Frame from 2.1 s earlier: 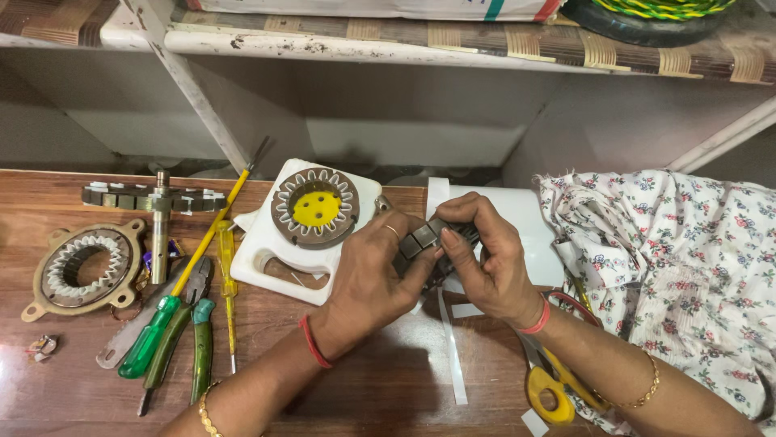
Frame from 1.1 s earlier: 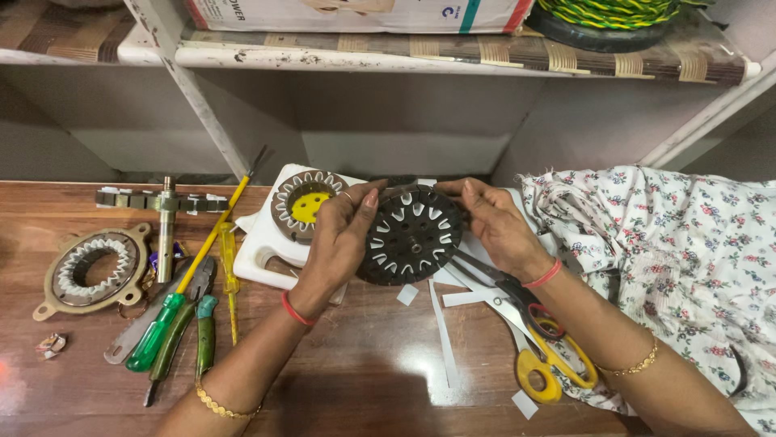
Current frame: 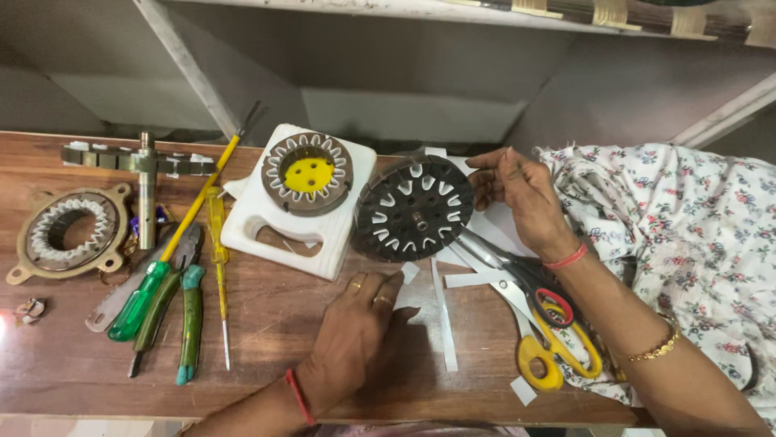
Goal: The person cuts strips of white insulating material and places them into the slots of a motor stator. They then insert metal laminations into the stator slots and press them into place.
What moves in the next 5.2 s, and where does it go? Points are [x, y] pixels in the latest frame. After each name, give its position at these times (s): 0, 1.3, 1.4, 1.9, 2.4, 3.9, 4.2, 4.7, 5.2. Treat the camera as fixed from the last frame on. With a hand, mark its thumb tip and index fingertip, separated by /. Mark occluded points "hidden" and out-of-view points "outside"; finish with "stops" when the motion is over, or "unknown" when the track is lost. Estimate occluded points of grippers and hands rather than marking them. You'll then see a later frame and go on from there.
small white insulation piece: [410, 272] [459, 209] [464, 202] [449, 189] hidden [449, 174] [449, 170] [445, 177] [441, 170]
left hand: [401, 314]/[398, 273] [435, 249]/[436, 237] [441, 212]/[444, 200] [431, 202]/[442, 188] [445, 210]/[445, 199] [433, 203]/[418, 145] [434, 197]/[417, 143] stops
right hand: [509, 152]/[472, 166] [461, 234]/[450, 221] [476, 197]/[461, 193] [460, 215]/[447, 173] [459, 205]/[455, 194] [455, 179]/[457, 177] [456, 171]/[460, 172] [449, 170]/[454, 173] [440, 171]/[450, 166]

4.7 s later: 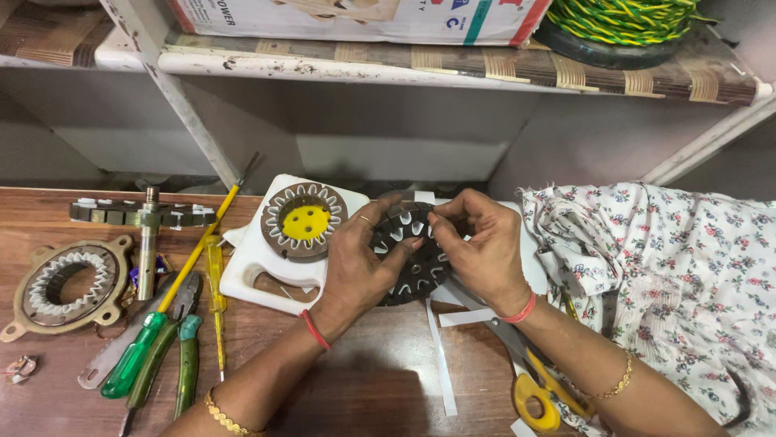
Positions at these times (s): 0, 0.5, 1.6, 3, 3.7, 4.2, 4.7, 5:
right hand: [434, 217]/[439, 219] [425, 219]/[434, 214] [426, 227]/[430, 206] [422, 218]/[427, 186] [430, 217]/[421, 199] [430, 219]/[419, 206] [424, 222]/[419, 214] [426, 235]/[415, 210]

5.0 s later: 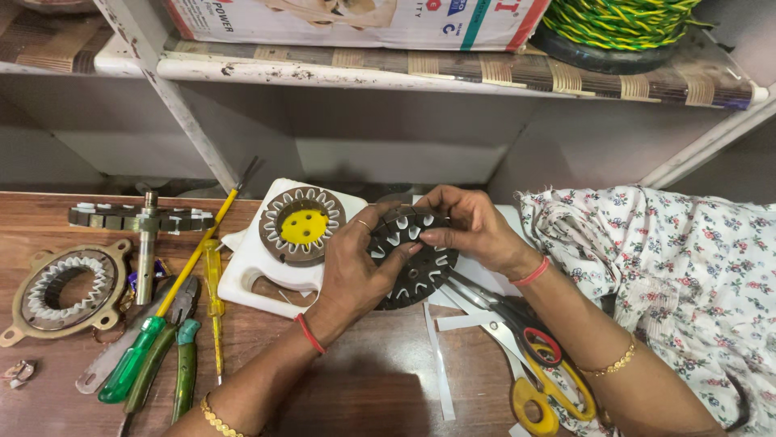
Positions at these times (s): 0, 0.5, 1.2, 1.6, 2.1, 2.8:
right hand: [425, 238]/[414, 213] [425, 231]/[420, 220] [475, 188]/[433, 206] [440, 222]/[425, 216] [435, 223]/[423, 219] [425, 226]/[423, 228]

